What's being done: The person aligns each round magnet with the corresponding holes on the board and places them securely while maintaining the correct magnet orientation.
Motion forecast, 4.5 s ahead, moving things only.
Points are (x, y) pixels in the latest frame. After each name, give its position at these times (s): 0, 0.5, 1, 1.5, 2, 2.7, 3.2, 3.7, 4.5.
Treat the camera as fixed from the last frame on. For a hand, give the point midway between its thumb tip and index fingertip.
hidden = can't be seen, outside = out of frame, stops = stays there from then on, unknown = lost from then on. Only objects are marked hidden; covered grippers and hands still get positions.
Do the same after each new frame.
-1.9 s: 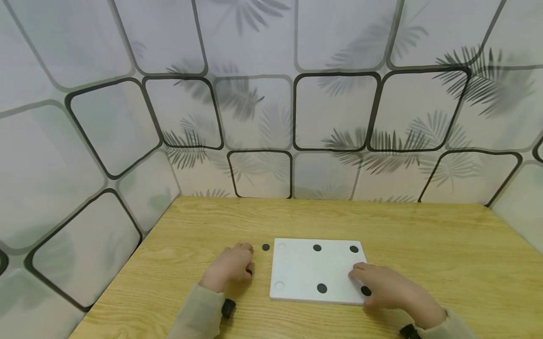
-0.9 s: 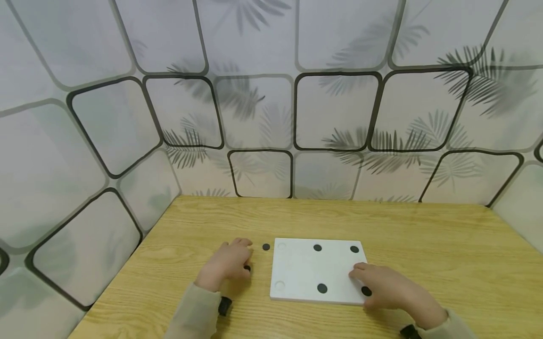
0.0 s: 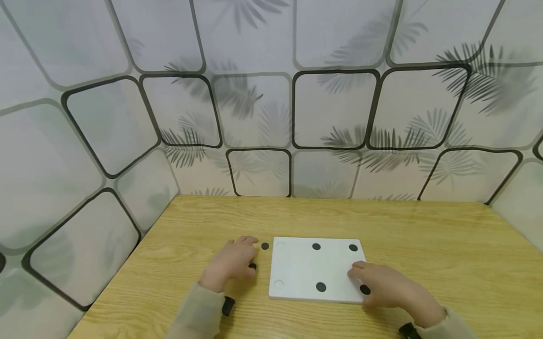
round black magnet: (252, 266) (259, 267) (263, 271) (270, 277) (274, 281) (276, 284) stops
left hand: (248, 268) (255, 268) (260, 273) (269, 281) (272, 286) (279, 280) (278, 285) (281, 280) (276, 285)

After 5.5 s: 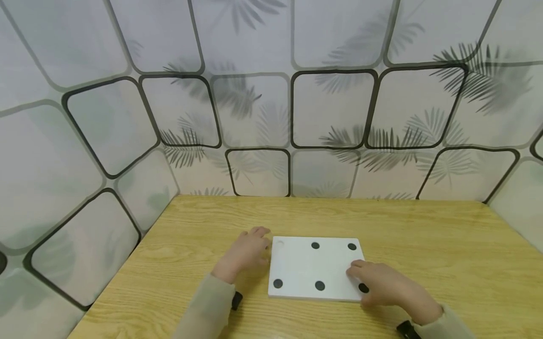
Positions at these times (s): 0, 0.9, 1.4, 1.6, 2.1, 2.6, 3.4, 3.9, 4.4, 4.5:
round black magnet: (264, 245) (264, 245) (265, 245) (266, 248) (267, 250) (270, 248) (281, 244) stops
left hand: (266, 256) (265, 248) (263, 248) (263, 250) (263, 254) (266, 250) (276, 246) stops

